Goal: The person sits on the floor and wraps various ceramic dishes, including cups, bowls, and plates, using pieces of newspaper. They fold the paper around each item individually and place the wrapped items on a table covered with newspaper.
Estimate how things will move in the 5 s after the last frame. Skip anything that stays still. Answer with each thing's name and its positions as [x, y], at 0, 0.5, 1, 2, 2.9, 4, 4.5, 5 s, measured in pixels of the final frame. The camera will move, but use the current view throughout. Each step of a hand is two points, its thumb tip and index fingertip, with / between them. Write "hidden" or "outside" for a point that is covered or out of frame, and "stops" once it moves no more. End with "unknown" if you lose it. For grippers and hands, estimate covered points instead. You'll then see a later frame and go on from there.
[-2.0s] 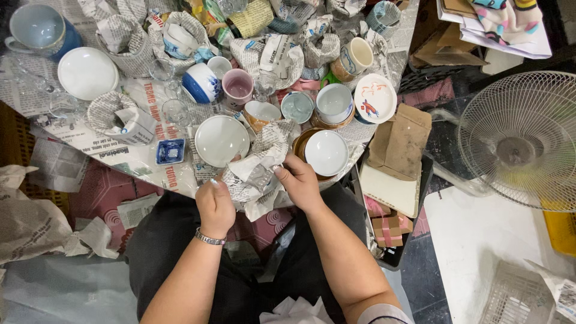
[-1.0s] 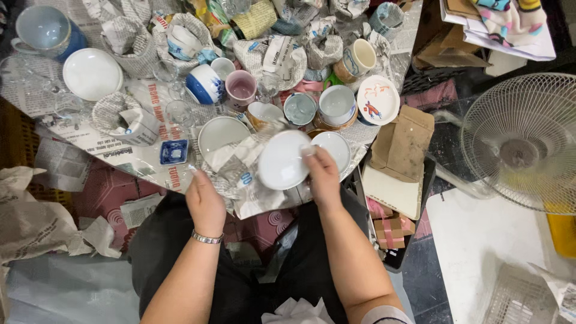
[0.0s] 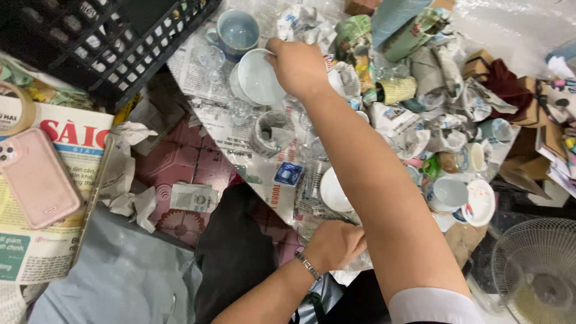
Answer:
small white ceramic plate: [264, 77] [253, 77] [252, 76] hidden hidden hidden hidden hidden
newspaper sheet with blue lettering: [356, 258] [344, 272] [346, 269] outside outside outside outside outside
left hand: [369, 241]/[364, 235] [363, 245]/[359, 240] [360, 239]/[357, 238] [361, 286]/[355, 295] outside/[384, 317] outside outside [349, 317]/[344, 304]
right hand: [268, 58]/[272, 52] [262, 58]/[265, 54] [267, 66]/[259, 48] outside outside/[410, 308] outside outside outside

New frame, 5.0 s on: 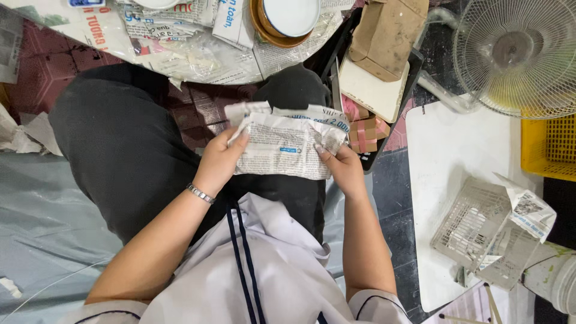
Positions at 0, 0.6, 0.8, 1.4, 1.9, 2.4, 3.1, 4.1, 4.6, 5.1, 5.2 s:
newspaper sheet with blue lettering: [284, 142] [288, 133] [285, 132] [281, 128] [279, 129] [282, 136] [288, 167] [278, 151] [278, 148] [311, 172] [307, 171]
left hand: [246, 134]/[248, 130] [252, 116]/[245, 122] [251, 114]/[247, 113] [252, 155]/[235, 118] [251, 158]/[241, 134] [295, 181]/[312, 151] [268, 208]/[286, 199] [261, 148]/[243, 145] [244, 144]/[247, 144] [258, 174]/[256, 150] [270, 183]/[262, 133]
right hand: [322, 151]/[320, 146] [327, 121]/[336, 137] [326, 120]/[329, 129] [323, 117]/[330, 122] [323, 118]/[346, 106] [334, 154]/[355, 134] [323, 203]/[305, 180] [300, 141]/[318, 144] [278, 188]/[290, 171] [333, 163]/[335, 150] [323, 162]/[320, 151]

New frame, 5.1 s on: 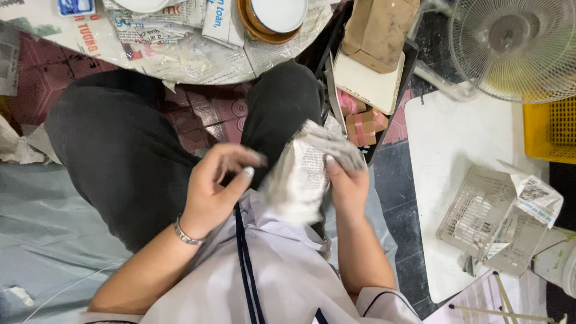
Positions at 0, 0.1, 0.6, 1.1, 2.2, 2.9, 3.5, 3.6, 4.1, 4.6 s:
newspaper sheet with blue lettering: [308, 171] [304, 170] [283, 182] [253, 144] [208, 4] [215, 10] [219, 7] [220, 8] outside outside
left hand: [254, 176]/[250, 153] [266, 184]/[255, 136] [263, 172]/[276, 157] [244, 144]/[247, 121] [191, 27]/[189, 11] [244, 48]/outside [239, 53]/[218, 17] [241, 53]/[222, 17] [234, 50]/[214, 6] [160, 7]/outside
right hand: [329, 161]/[330, 148] [319, 160]/[316, 150] [298, 181]/[292, 175] [266, 151]/[273, 138] [218, 64]/[212, 34] [227, 72]/[230, 59] [224, 64]/[238, 33] [221, 64]/[237, 35] [224, 79]/[231, 30] outside

